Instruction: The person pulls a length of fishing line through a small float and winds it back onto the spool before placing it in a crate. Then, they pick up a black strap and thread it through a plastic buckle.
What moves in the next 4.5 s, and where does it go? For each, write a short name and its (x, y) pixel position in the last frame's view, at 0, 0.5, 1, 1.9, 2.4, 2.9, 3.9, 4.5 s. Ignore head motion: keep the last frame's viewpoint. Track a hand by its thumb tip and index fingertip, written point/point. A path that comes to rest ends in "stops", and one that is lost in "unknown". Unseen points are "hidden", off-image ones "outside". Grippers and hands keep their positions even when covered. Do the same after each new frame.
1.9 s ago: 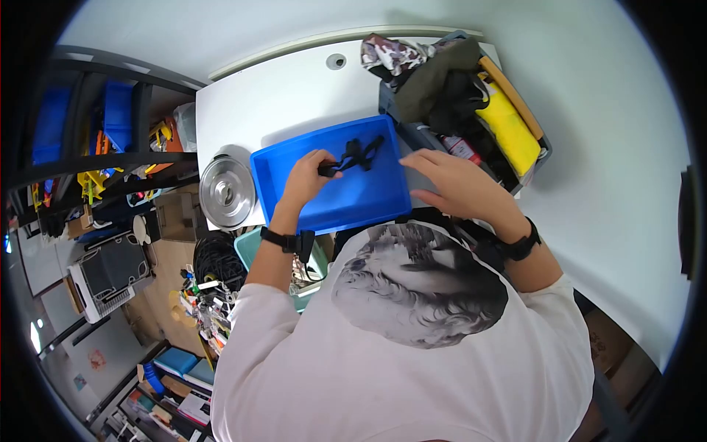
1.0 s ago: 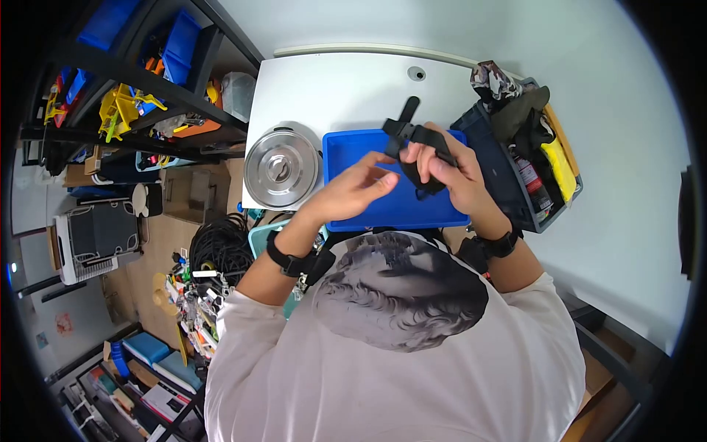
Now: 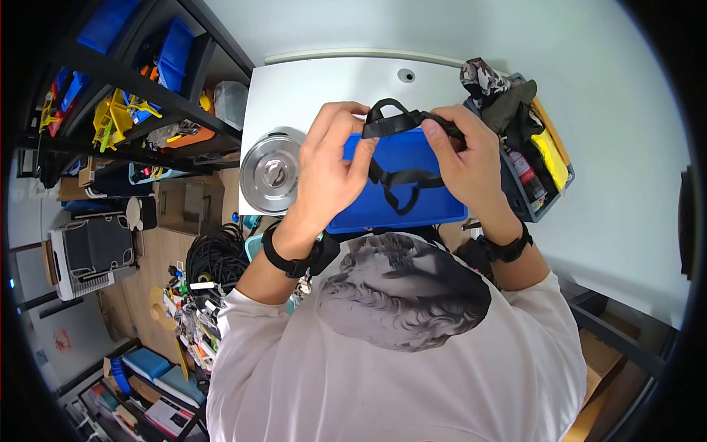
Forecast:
black strap with buckles: (403, 123) (402, 140) (404, 137) (378, 157) (373, 134) (371, 115) (414, 180) (447, 195)
left hand: (374, 135)/(361, 132) (363, 151)/(359, 150) (348, 150)/(346, 152) (352, 127)/(364, 130) (370, 136)/(365, 137) (378, 138)/(374, 132) (402, 192)/(407, 182) (429, 169)/(433, 167)
right hand: (424, 125)/(433, 119) (428, 136)/(438, 137) (449, 127)/(449, 142) (382, 137)/(394, 143) (388, 142)/(421, 113) (394, 141)/(394, 123) (426, 181)/(434, 174) (461, 193)/(465, 187)

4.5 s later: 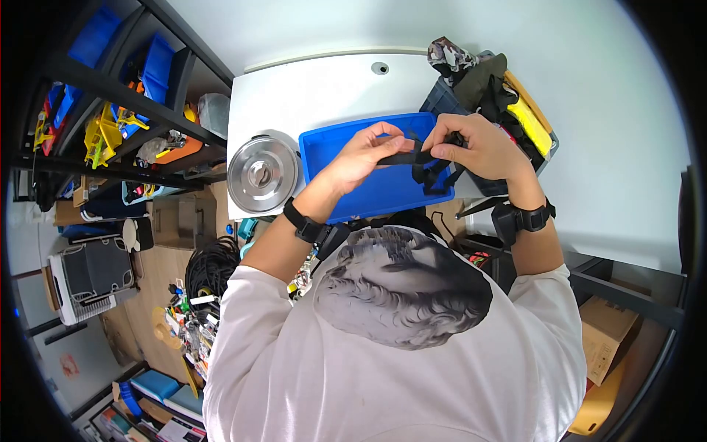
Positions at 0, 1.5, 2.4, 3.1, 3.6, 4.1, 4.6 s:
black strap with buckles: (422, 160) (352, 119) (378, 106) (375, 144) (359, 135) (387, 133) (355, 89)
left hand: (402, 140)/(406, 138) (211, 126)/(212, 119) (152, 177)/(170, 166) (227, 93)/(250, 98) (229, 80)/(259, 71) (346, 92)/(370, 116) (330, 138)/(330, 127)
right hand: (433, 152)/(437, 148) (509, 76)/(505, 70) (563, 82)/(559, 74) (499, 51)/(490, 46) (507, 53)/(498, 59) (385, 70)/(425, 55) (442, 26)/(470, 36)

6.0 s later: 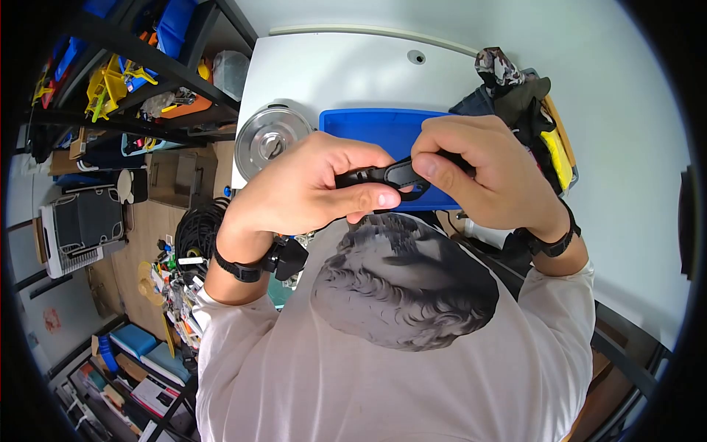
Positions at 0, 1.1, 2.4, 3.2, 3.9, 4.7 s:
black strap with buckles: (392, 175) (426, 184) (454, 155) (470, 181) (470, 184) (469, 177)
left hand: (397, 205)/(401, 192) (398, 202)/(401, 187) (437, 170)/(435, 171) (428, 188)/(424, 200) (463, 193)/(456, 176) (468, 189)/(475, 175)
right hand: (422, 166)/(432, 165) (466, 196)/(472, 186) (472, 182)/(486, 168) (491, 194)/(489, 164) (478, 207)/(488, 177) (477, 190)/(489, 169)

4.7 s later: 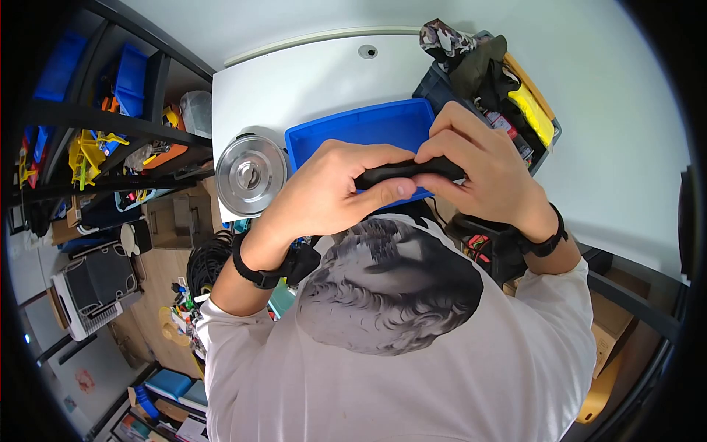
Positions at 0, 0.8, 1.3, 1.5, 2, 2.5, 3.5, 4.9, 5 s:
black strap with buckles: (409, 169) (416, 169) (435, 165) (452, 162) (506, 127) (549, 131) (544, 136) (419, 102) (421, 100)
left hand: (410, 183)/(417, 165) (401, 206)/(409, 148) (431, 194)/(431, 148) (443, 180)/(435, 143) (491, 103)/(486, 110) (545, 85)/(537, 93) (512, 108)/(511, 94) (409, 111)/(408, 94) (408, 99)/(408, 87)
right hand: (423, 180)/(428, 155) (450, 167)/(445, 153) (465, 168)/(476, 161) (480, 163)/(497, 163) (524, 151)/(540, 156) (557, 137)/(566, 137) (572, 195)/(575, 172) (453, 102)/(457, 86) (461, 96)/(467, 87)

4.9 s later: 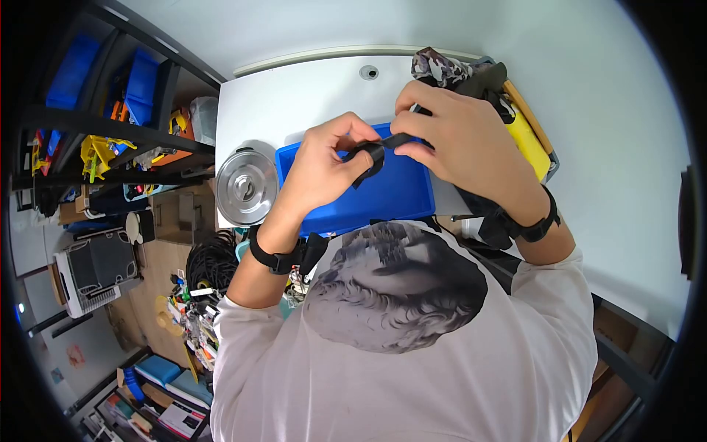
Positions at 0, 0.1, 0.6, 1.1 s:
black strap with buckles: (377, 150) (377, 150) (406, 138) (421, 161)
left hand: (371, 156)/(371, 139) (369, 146)/(370, 133) (386, 134)/(399, 124) (387, 125)/(408, 117)
right hand: (409, 152)/(412, 138) (417, 146)/(422, 138) (445, 142)/(458, 140) (444, 143)/(450, 140)

